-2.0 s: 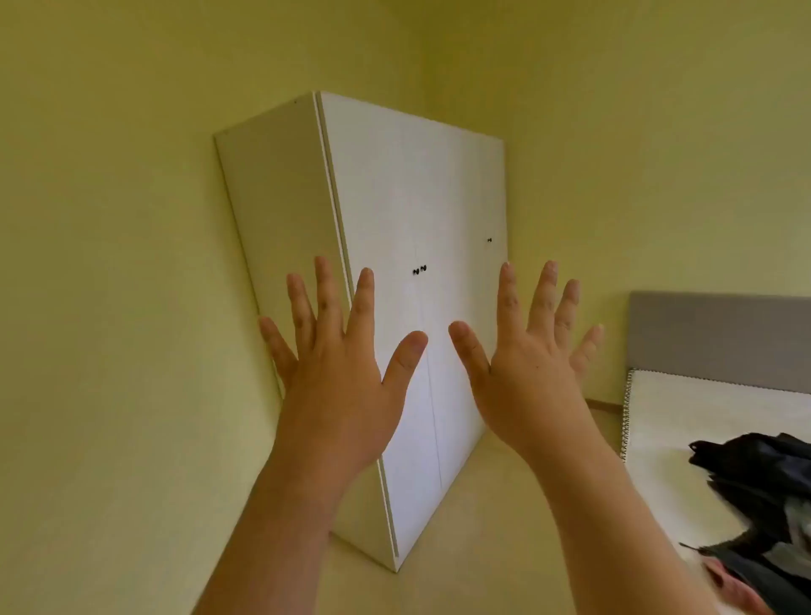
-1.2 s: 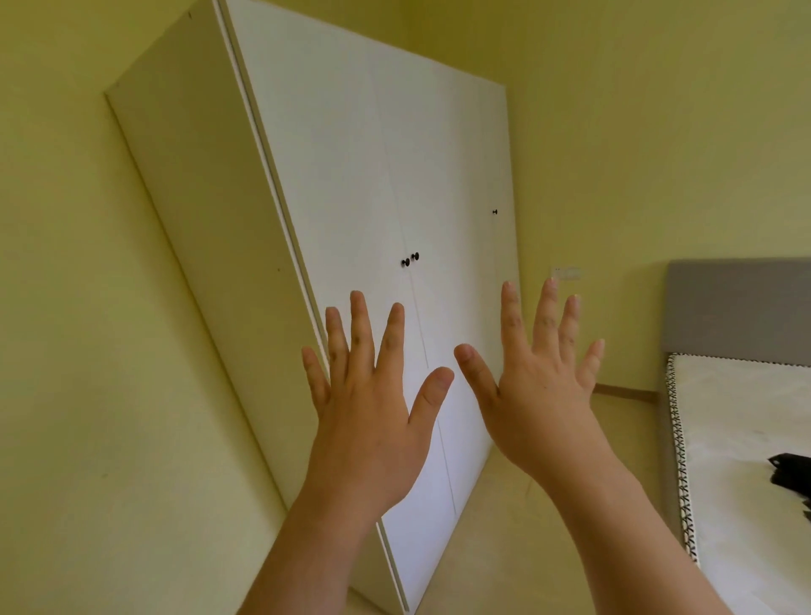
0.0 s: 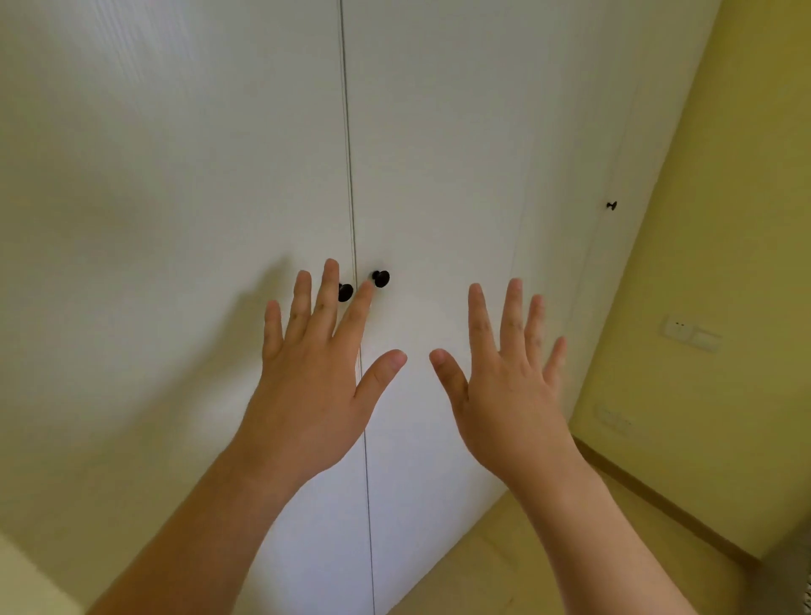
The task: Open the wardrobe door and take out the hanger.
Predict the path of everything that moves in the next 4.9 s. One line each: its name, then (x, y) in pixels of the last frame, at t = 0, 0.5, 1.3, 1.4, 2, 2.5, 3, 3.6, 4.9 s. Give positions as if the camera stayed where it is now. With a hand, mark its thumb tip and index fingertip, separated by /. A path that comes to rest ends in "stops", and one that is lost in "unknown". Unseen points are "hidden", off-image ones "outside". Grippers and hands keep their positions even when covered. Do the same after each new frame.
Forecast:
white wardrobe door (left-hinged): (177, 266) (177, 266) (177, 266) (188, 275) (195, 297) (189, 326) (116, 362) outside outside
left hand: (393, 346)/(361, 275) (450, 310)/(394, 270) (362, 293)/(350, 292) (361, 294)/(351, 294) (396, 332)/(387, 322) (433, 364)/(408, 328) (469, 365)/(419, 349) (395, 557)/(365, 571) unknown
right hand: (440, 348)/(486, 283) (482, 305)/(487, 246) (442, 282)/(441, 229) (440, 280)/(439, 226) (452, 309)/(423, 272) (432, 346)/(412, 370) (448, 405)/(467, 440) (406, 584)/outside outside

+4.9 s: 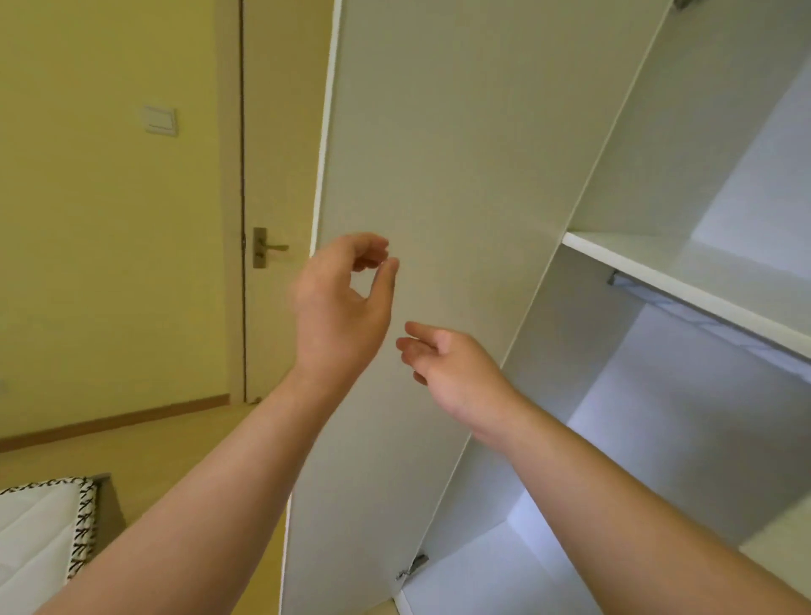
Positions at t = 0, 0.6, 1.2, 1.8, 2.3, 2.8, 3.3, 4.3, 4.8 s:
white wardrobe door (right-hinged): (786, 545) (786, 545) outside outside outside hidden hidden hidden hidden
left hand: (388, 260)/(381, 245) outside outside outside outside unknown
right hand: (406, 342)/(404, 319) outside outside outside outside unknown

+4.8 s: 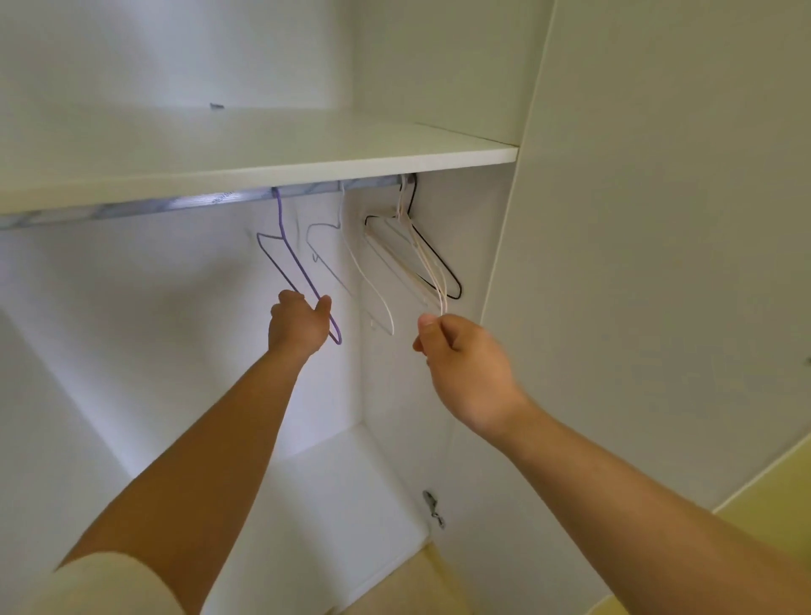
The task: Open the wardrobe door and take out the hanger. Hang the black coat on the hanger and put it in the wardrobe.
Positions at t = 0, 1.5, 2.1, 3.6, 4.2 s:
purple hanger: (291, 269) (313, 288) (529, 482) hidden hidden
left hand: (327, 296)/(301, 300) (374, 322)/(369, 321) (618, 497)/(619, 505) unknown
right hand: (430, 312)/(420, 349) (412, 343)/(410, 360) (713, 537)/(674, 536) unknown

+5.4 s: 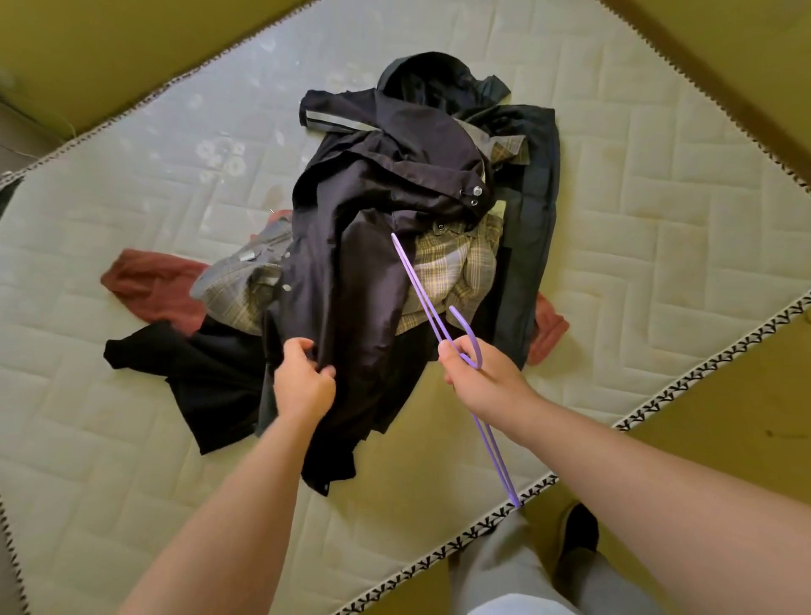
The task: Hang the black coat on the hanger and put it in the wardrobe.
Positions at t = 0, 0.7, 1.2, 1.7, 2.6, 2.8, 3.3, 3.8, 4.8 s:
purple hanger: (456, 368) (455, 388) (480, 375) (526, 375) outside outside outside outside hidden
black coat with striped sleeves: (361, 247) (375, 268) (386, 265) (399, 262) (450, 425) (453, 460) outside hidden hidden
left hand: (326, 366)/(313, 348) (369, 401)/(357, 377) (412, 376)/(402, 394) (392, 360)/(369, 357) (378, 368)/(355, 361) (335, 359)/(356, 330) (440, 211)/(540, 194) unknown
right hand: (444, 339)/(453, 372) (441, 358)/(451, 390) (467, 355)/(480, 387) (514, 352)/(520, 386) outside/(775, 510) outside outside outside unknown

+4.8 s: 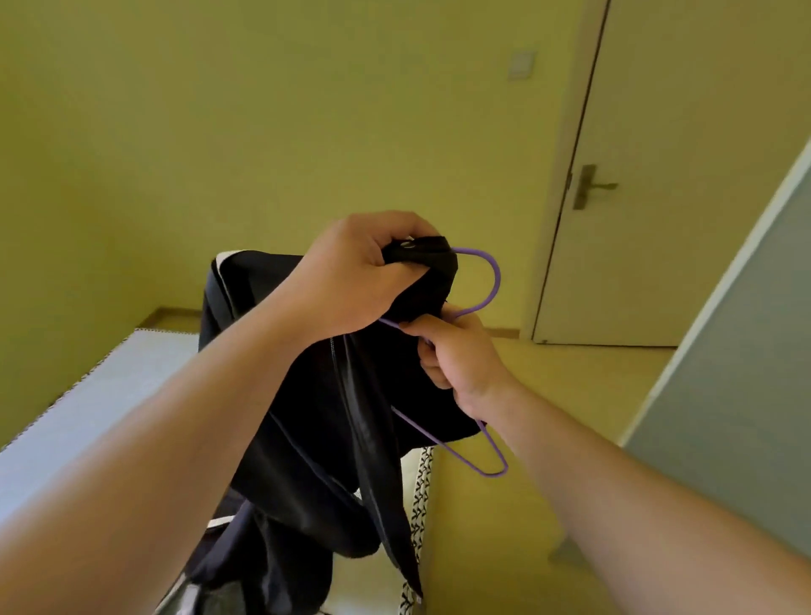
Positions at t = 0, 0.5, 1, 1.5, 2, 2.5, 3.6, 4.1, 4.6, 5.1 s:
purple hanger: (431, 368) (619, 399) (804, 467) outside outside outside hidden outside outside outside
black coat with striped sleeves: (323, 406) (514, 398) (668, 460) outside outside outside outside outside outside outside
left hand: (417, 264)/(449, 257) (650, 276)/(676, 290) outside/(762, 369) outside outside outside unknown
right hand: (405, 328)/(423, 334) (612, 370)/(658, 384) outside outside outside outside outside unknown

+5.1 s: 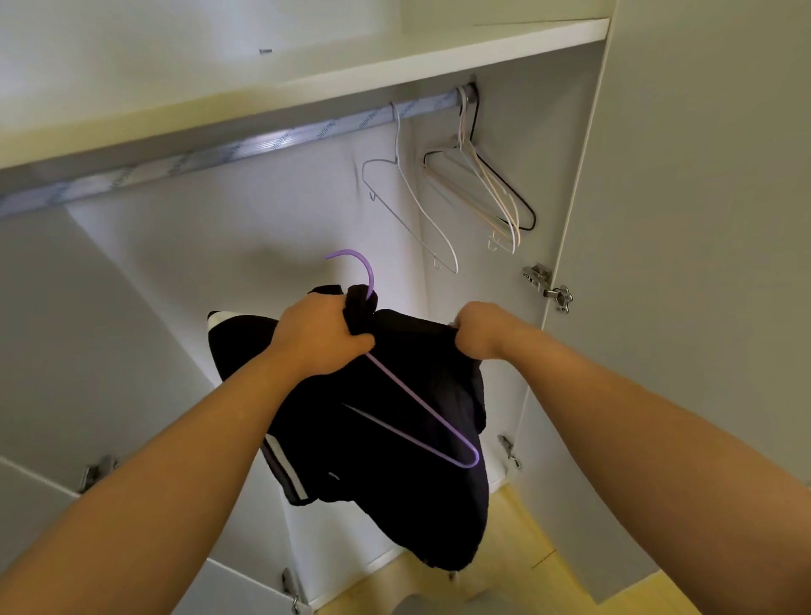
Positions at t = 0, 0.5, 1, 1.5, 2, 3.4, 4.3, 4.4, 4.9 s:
purple hanger: (378, 368) (348, 341) (299, 236) (311, 233) (355, 263) (325, 185) stops
black coat with striped sleeves: (380, 418) (340, 400) (322, 401) (361, 400) (378, 390) (333, 288) (337, 266) (338, 267) (346, 279)
left hand: (367, 335)/(348, 334) (342, 302)/(321, 297) (316, 283)/(307, 282) (335, 287)/(317, 303) (298, 307)/(306, 306) (295, 233)/(290, 198) (321, 270)/(319, 267) (323, 274)/(318, 273) (330, 299)/(326, 309)
right hand: (468, 339)/(468, 346) (427, 302)/(445, 323) (345, 350)/(350, 351) (395, 331)/(416, 350) (416, 300)/(421, 318) (373, 227)/(373, 242) (367, 215)/(373, 227) (370, 219)/(376, 228) (383, 298)/(382, 286)

